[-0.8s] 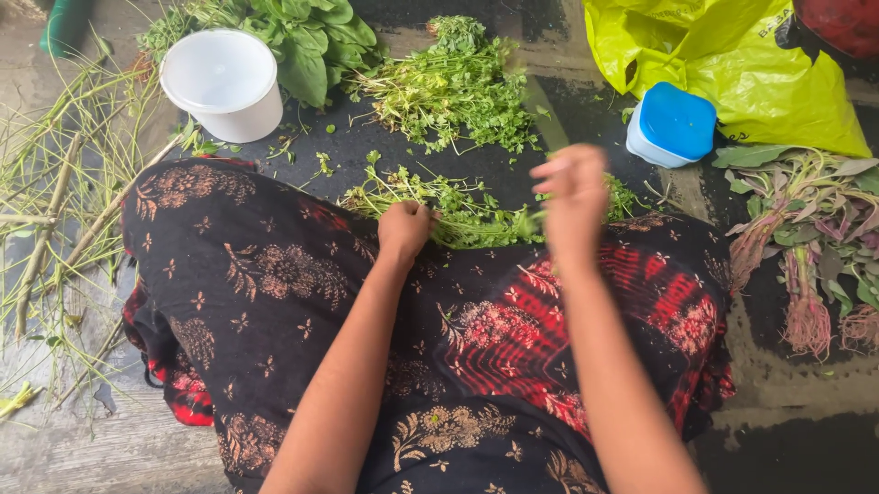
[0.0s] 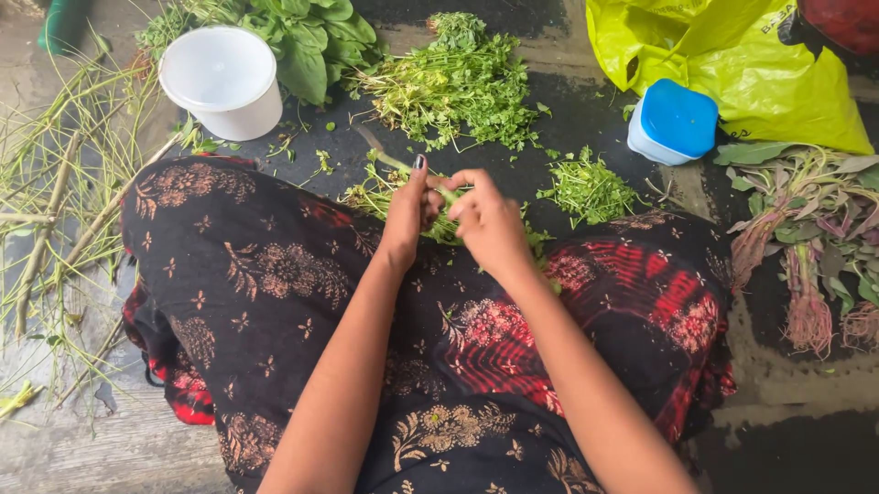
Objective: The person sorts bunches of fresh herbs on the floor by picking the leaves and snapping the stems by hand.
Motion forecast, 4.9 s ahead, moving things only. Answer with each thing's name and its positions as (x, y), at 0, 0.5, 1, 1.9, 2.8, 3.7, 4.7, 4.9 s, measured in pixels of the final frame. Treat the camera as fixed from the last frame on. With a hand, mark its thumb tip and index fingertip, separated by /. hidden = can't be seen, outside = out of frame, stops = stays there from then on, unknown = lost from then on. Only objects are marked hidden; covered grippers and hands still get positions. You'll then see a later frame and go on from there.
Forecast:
long-stemmed coriander sprig: (439, 189) (418, 197) (434, 178) (409, 187) (388, 182) (417, 204) (433, 206) (422, 194)
left hand: (421, 167)/(449, 189) (360, 169)/(381, 179) (368, 166)/(374, 165) (370, 161)/(379, 158) (364, 132)/(377, 126) (399, 154)/(416, 153) (420, 169)/(433, 174) (403, 156)/(418, 158)
right hand: (465, 203)/(457, 183) (472, 226)/(452, 231) (489, 228)/(462, 226) (483, 235)/(460, 236) (442, 255)/(429, 250) (454, 237)/(435, 234) (466, 245)/(446, 247) (456, 243)/(438, 246)

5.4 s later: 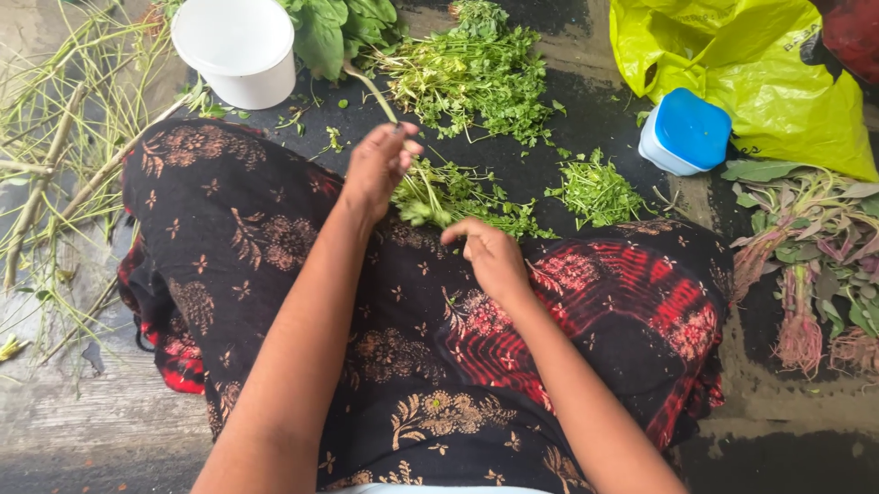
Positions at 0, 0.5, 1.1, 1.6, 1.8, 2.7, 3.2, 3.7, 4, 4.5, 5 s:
long-stemmed coriander sprig: (409, 162) (450, 200) (454, 196) (455, 194) (456, 190) (461, 200) (464, 207) (461, 208) (463, 208) hidden hidden
left hand: (404, 132)/(416, 133) (442, 165)/(453, 168) (438, 160)/(450, 164) (444, 166)/(455, 170) (449, 172)/(455, 177) (455, 190)/(459, 196) (458, 194)/(457, 200) (453, 194)/(457, 198) (455, 194)/(459, 199) outside (338, 87)/(371, 98)
right hand: (472, 236)/(450, 233) (463, 227)/(447, 223) (474, 231)/(461, 226) (466, 226)/(453, 226) (476, 229)/(461, 225) (478, 230)/(464, 224) (483, 224)/(464, 220) (476, 233)/(461, 228) (477, 233)/(462, 230) (484, 223)/(468, 216) (599, 168)/(594, 161)

